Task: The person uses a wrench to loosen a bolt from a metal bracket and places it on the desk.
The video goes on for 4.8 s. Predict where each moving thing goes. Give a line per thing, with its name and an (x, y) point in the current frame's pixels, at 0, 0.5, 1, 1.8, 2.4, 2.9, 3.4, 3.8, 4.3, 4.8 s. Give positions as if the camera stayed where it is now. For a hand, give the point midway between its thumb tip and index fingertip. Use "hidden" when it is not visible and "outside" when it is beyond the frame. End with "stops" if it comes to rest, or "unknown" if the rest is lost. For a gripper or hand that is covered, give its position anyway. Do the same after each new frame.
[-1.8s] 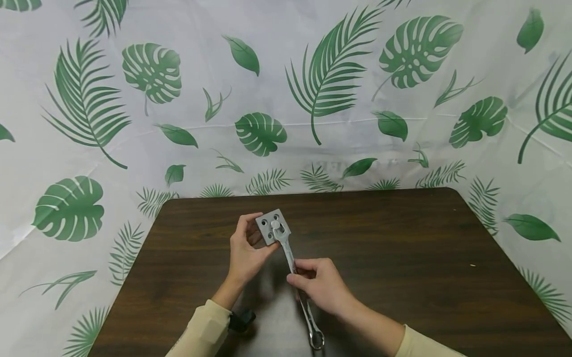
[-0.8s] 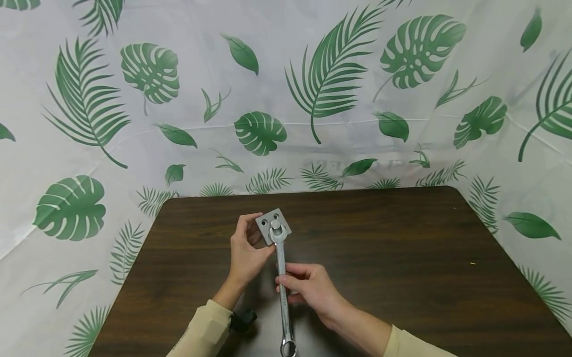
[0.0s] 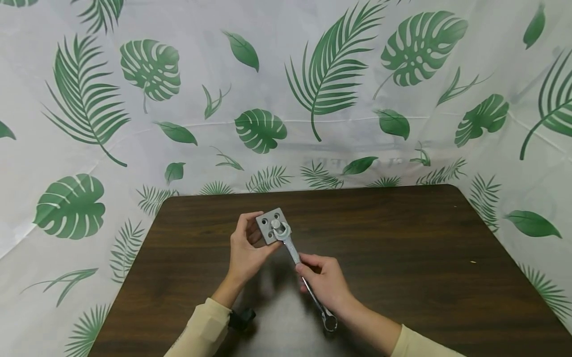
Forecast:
silver combination wrench: (304, 276) (308, 269) (315, 256) (318, 217) (309, 197) (305, 185) (329, 236) (309, 284) (285, 287) (278, 288)
square metal bracket with holes: (273, 226) (274, 230) (273, 230) (275, 231) (280, 235) (282, 237) (273, 230) stops
silver hex bolt: (276, 224) (277, 228) (277, 228) (278, 229) (282, 233) (284, 236) (275, 229) stops
left hand: (276, 228) (276, 231) (277, 232) (277, 233) (282, 236) (284, 239) (275, 232) stops
right hand: (298, 261) (299, 256) (306, 247) (313, 217) (304, 203) (302, 191) (321, 233) (303, 269) (283, 275) (277, 272)

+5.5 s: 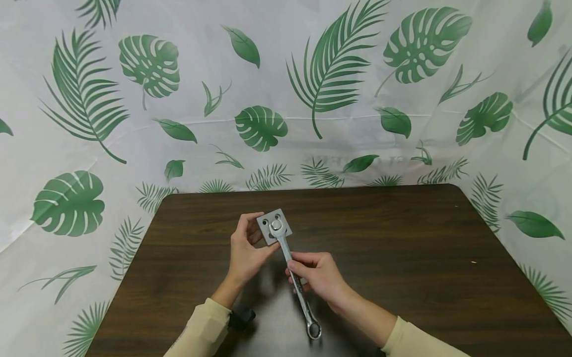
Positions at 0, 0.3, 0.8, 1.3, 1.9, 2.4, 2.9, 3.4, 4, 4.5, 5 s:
silver combination wrench: (294, 276) (308, 266) (321, 242) (318, 214) (317, 195) (340, 221) (353, 275) (355, 281) (357, 279) stops
square metal bracket with holes: (273, 226) (273, 226) (273, 230) (278, 233) (282, 236) (279, 233) stops
silver hex bolt: (275, 225) (276, 225) (278, 227) (281, 231) (285, 234) (282, 232) stops
left hand: (276, 229) (276, 228) (277, 231) (281, 235) (285, 238) (281, 236) stops
right hand: (289, 260) (297, 255) (309, 238) (315, 216) (313, 200) (333, 219) (350, 262) (353, 266) (356, 265) (357, 257) (333, 237)

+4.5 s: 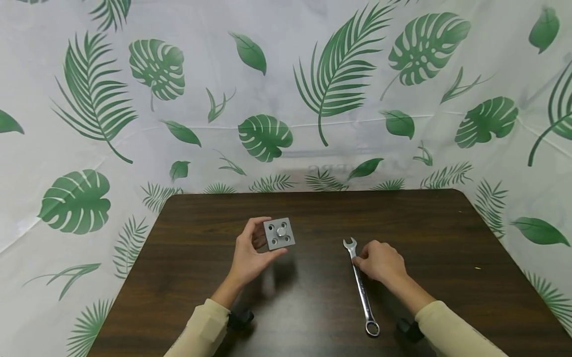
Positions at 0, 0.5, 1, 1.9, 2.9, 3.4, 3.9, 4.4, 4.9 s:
right hand: (359, 261) (336, 240) (297, 232) (287, 234) stops

